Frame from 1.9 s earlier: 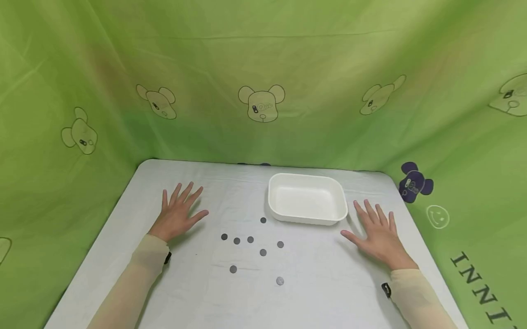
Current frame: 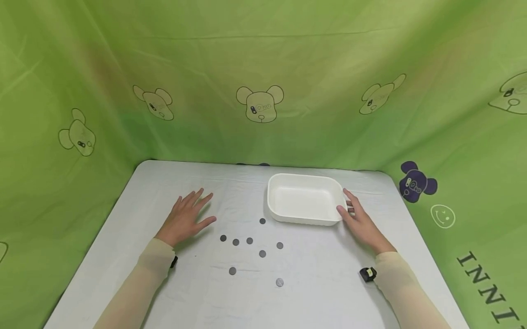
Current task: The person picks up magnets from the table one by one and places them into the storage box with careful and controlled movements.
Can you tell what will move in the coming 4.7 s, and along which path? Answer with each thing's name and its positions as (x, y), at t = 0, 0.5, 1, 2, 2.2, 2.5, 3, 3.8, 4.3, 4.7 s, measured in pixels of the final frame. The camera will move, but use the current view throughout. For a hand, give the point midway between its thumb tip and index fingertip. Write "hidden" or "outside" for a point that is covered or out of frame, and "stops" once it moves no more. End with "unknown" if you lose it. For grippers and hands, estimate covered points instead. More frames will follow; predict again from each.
small round gray magnet: (223, 239) (223, 239) (223, 239) (223, 239) (223, 239) (223, 238) (223, 238) (226, 232) (233, 221) (242, 213)
left hand: (227, 206) (231, 212) (239, 222) (240, 238) (239, 240) (238, 240) (238, 240) (240, 233) (247, 223) (256, 215)

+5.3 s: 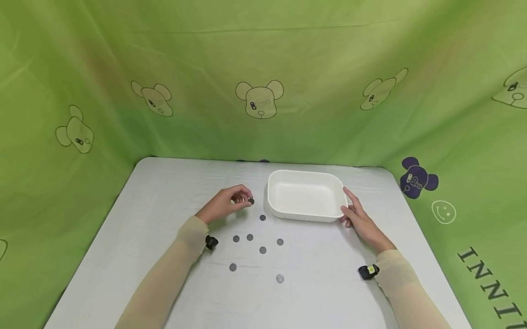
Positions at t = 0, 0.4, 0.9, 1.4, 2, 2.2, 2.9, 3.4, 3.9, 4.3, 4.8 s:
small round gray magnet: (251, 201) (259, 197) (267, 194) (277, 192) (289, 191) (293, 192) (300, 194) (299, 197) stops
left hand: (265, 202) (272, 199) (280, 196) (291, 193) (303, 192) (307, 193) (314, 195) (314, 197) stops

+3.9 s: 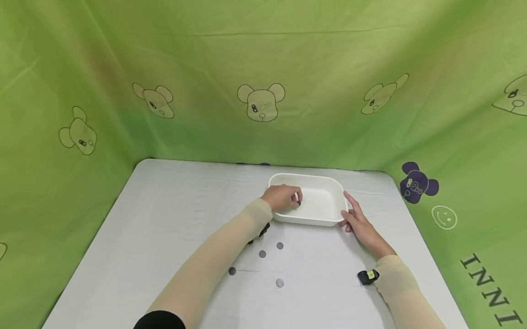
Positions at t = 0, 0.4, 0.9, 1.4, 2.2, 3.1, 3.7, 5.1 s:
left hand: (313, 204) (313, 204) (313, 203) (313, 202) (308, 192) (278, 193) (261, 207) (249, 241)

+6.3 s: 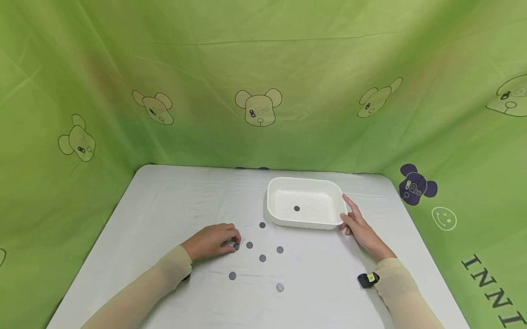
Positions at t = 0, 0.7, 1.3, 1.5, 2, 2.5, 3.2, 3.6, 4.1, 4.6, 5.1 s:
small round gray magnet: (236, 246) (236, 246) (236, 247) (238, 243) (239, 232) (245, 219) (254, 205) (263, 202) (273, 200) (283, 200) (290, 202)
left hand: (251, 248) (251, 249) (251, 249) (251, 245) (253, 235) (259, 221) (269, 207) (277, 204) (288, 201) (298, 201) (305, 204)

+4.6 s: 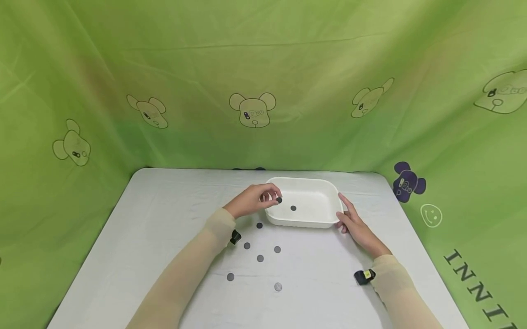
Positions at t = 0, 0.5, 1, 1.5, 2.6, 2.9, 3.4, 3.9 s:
small round gray magnet: (279, 200) (286, 203) (290, 207) (292, 210) (290, 214) stops
left hand: (293, 201) (300, 204) (304, 208) (306, 211) (304, 213) (303, 213) (303, 212) (302, 204)

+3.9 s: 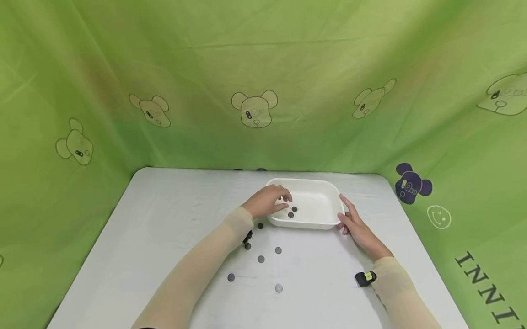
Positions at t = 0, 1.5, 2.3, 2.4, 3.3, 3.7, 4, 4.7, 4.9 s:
left hand: (304, 204) (272, 209) (272, 220) (272, 221) (275, 226) stops

